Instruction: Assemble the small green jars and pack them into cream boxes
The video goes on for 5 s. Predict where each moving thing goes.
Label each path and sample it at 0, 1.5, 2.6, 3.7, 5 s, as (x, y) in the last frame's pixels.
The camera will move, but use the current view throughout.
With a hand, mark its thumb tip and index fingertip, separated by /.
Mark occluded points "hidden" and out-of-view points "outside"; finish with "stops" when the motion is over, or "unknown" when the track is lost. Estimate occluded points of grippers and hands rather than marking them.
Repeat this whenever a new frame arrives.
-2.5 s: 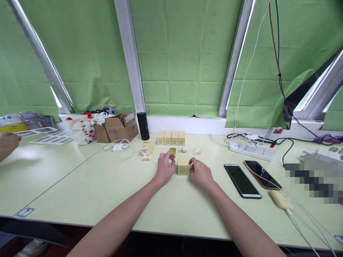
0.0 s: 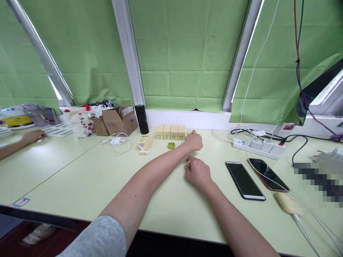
small green square jar shell: (171, 146) (171, 146) (170, 145) (178, 158) (179, 155)
left hand: (199, 144)/(198, 139) (203, 136)/(199, 132) (170, 150)/(170, 143) (178, 163)/(178, 156) (177, 158)/(178, 152)
right hand: (189, 167)/(187, 163) (188, 168)/(187, 163) (188, 168)/(187, 163) (186, 166)/(184, 150) (184, 158)/(184, 150)

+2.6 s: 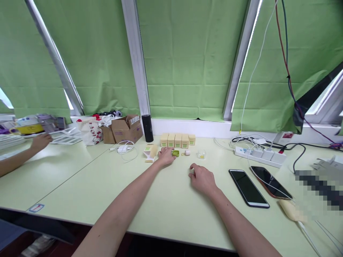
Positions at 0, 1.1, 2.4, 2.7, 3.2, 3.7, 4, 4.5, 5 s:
small green square jar shell: (175, 153) (185, 165) (186, 162) (186, 161) (186, 162) (186, 162) (187, 161) (186, 165) (185, 165)
left hand: (175, 157)/(174, 151) (183, 170)/(184, 163) (183, 165)/(184, 159) (182, 163)/(183, 158) (182, 162)/(183, 162) (181, 160)/(182, 166) (180, 163)/(182, 153) (180, 168)/(190, 159) (180, 167)/(188, 161)
right hand: (193, 175)/(192, 171) (191, 173)/(189, 158) (189, 165)/(189, 158) (189, 169)/(189, 159) (189, 169)/(188, 159) (187, 168)/(187, 158) stops

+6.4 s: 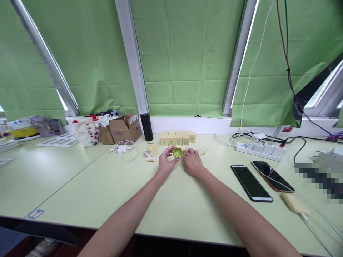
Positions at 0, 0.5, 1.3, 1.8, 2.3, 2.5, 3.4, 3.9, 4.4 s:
small green square jar shell: (177, 153) (179, 153) (182, 155) (182, 156) (183, 156) (184, 157) (186, 161) (187, 162) (187, 163)
small gold metal loop: hidden hidden (200, 157) (200, 158) (198, 157) (197, 157) (191, 161) (192, 163) (193, 165)
left hand: (179, 158)/(176, 149) (180, 159)/(177, 149) (182, 161)/(180, 151) (183, 162)/(181, 152) (183, 162)/(182, 152) (183, 163)/(182, 153) (186, 167)/(187, 157) (188, 168)/(189, 158) (189, 169)/(189, 159)
right hand: (187, 162)/(184, 160) (191, 169)/(185, 171) (200, 153)/(199, 160) (201, 153)/(201, 160) (198, 156)/(198, 155) (196, 156)/(197, 156) (192, 162)/(189, 161) stops

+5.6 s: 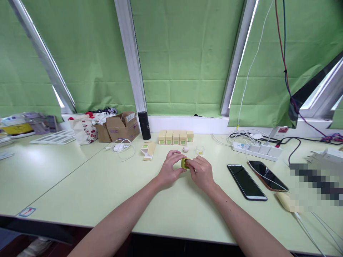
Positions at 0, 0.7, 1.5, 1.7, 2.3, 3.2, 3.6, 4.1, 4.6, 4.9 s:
left hand: (186, 169)/(188, 160) (182, 165)/(185, 156) (180, 160)/(181, 160) (180, 160)/(182, 161) (181, 160)/(182, 162) (181, 160)/(181, 163) (180, 160)/(180, 162) (180, 160)/(180, 162) (175, 156)/(177, 158) (179, 161)/(180, 153)
right hand: (190, 162)/(186, 165) (191, 165)/(186, 159) (192, 163)/(187, 153) (191, 164)/(187, 154) (191, 165)/(187, 157) (190, 165)/(187, 157) (190, 165)/(186, 157) (190, 165)/(186, 156) (191, 164)/(187, 155) (191, 164)/(186, 153)

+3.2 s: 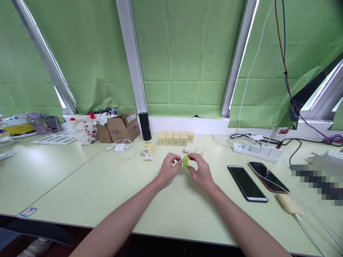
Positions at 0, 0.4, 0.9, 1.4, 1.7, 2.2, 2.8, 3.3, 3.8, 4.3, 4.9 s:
left hand: (181, 161)/(181, 164) (181, 161)/(181, 163) (180, 160)/(180, 163) (176, 157)/(177, 159) (179, 162)/(180, 153) (182, 165)/(184, 156) (182, 165)/(184, 156) (182, 164)/(184, 156) (183, 164)/(184, 155) (181, 164)/(183, 153) (182, 166)/(187, 154)
right hand: (191, 166)/(187, 157) (190, 166)/(187, 157) (190, 166)/(187, 157) (191, 165)/(187, 155) (192, 165)/(187, 153) (190, 165)/(184, 161) (190, 165)/(182, 160) (190, 164)/(183, 160) (191, 164)/(182, 160) (190, 161)/(189, 159) (193, 155)/(191, 160)

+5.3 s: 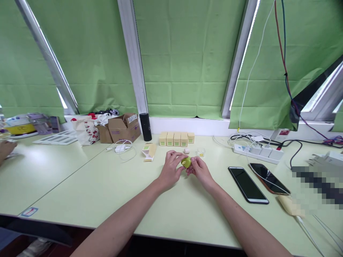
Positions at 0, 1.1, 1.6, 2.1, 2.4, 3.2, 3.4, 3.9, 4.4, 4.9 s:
small green square jar shell: (186, 162) (179, 155) (179, 155) (177, 154) (178, 154) (179, 155) (180, 156) (180, 157) (183, 158) (184, 160)
small white rounded insert: (186, 151) (186, 151) (188, 151) (189, 152) (191, 156) (193, 158) (193, 159) (192, 158) (190, 159) (189, 160)
left hand: (183, 166)/(188, 158) (179, 162)/(177, 151) (179, 161)/(177, 151) (177, 159)/(176, 149) (177, 159)/(177, 150) (179, 161)/(180, 151) (179, 162)/(180, 151) (178, 162)/(180, 152) (180, 164)/(182, 154) (182, 166)/(184, 156)
right hand: (192, 157)/(191, 162) (190, 157)/(186, 150) (190, 153)/(187, 150) (191, 153)/(190, 153) (194, 156)/(193, 157) (192, 160)/(195, 156) (190, 162)/(194, 156) (190, 162)/(191, 157) (188, 159)/(189, 157) (187, 160)/(186, 160)

